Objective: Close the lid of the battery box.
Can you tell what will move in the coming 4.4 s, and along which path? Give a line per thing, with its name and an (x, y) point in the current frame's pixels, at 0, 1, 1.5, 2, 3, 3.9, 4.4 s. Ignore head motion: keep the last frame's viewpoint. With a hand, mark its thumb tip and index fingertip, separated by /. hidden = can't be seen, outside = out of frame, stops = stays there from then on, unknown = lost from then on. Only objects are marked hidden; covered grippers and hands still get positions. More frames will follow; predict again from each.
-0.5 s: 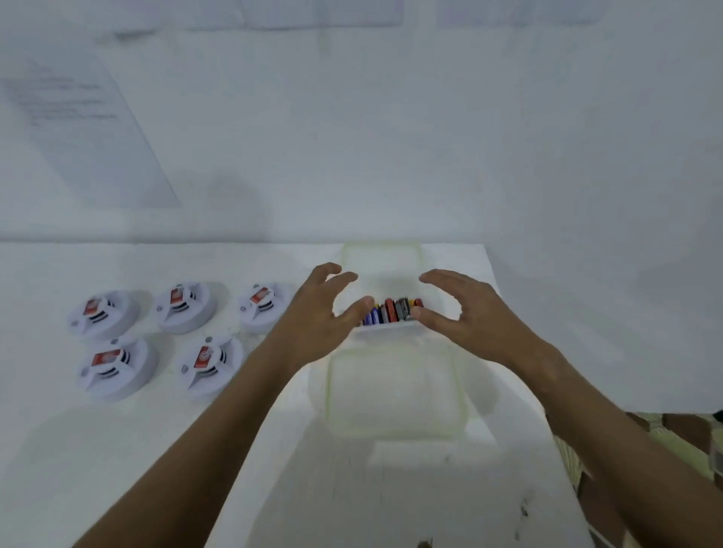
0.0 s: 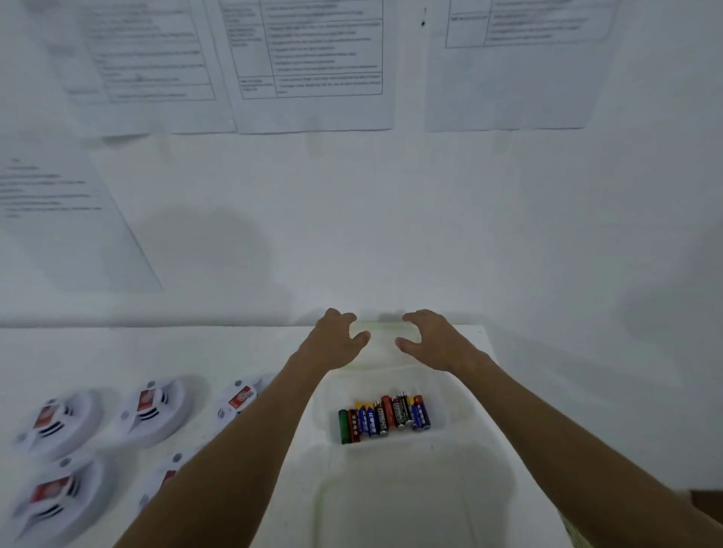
small translucent lid with green rim: (381, 342) (404, 345) (425, 348) (424, 315) (387, 403) (392, 396) (389, 395)
left hand: (368, 331)/(352, 315) (387, 345)/(374, 321) (401, 346)/(385, 321) (404, 320)/(371, 290) (365, 417)/(332, 394) (383, 451)/(359, 348) (372, 442)/(375, 349)
right hand: (396, 340)/(405, 315) (417, 350)/(425, 325) (448, 361)/(465, 338) (446, 326)/(465, 293) (410, 414)/(431, 359) (401, 438)/(411, 351) (397, 441)/(393, 345)

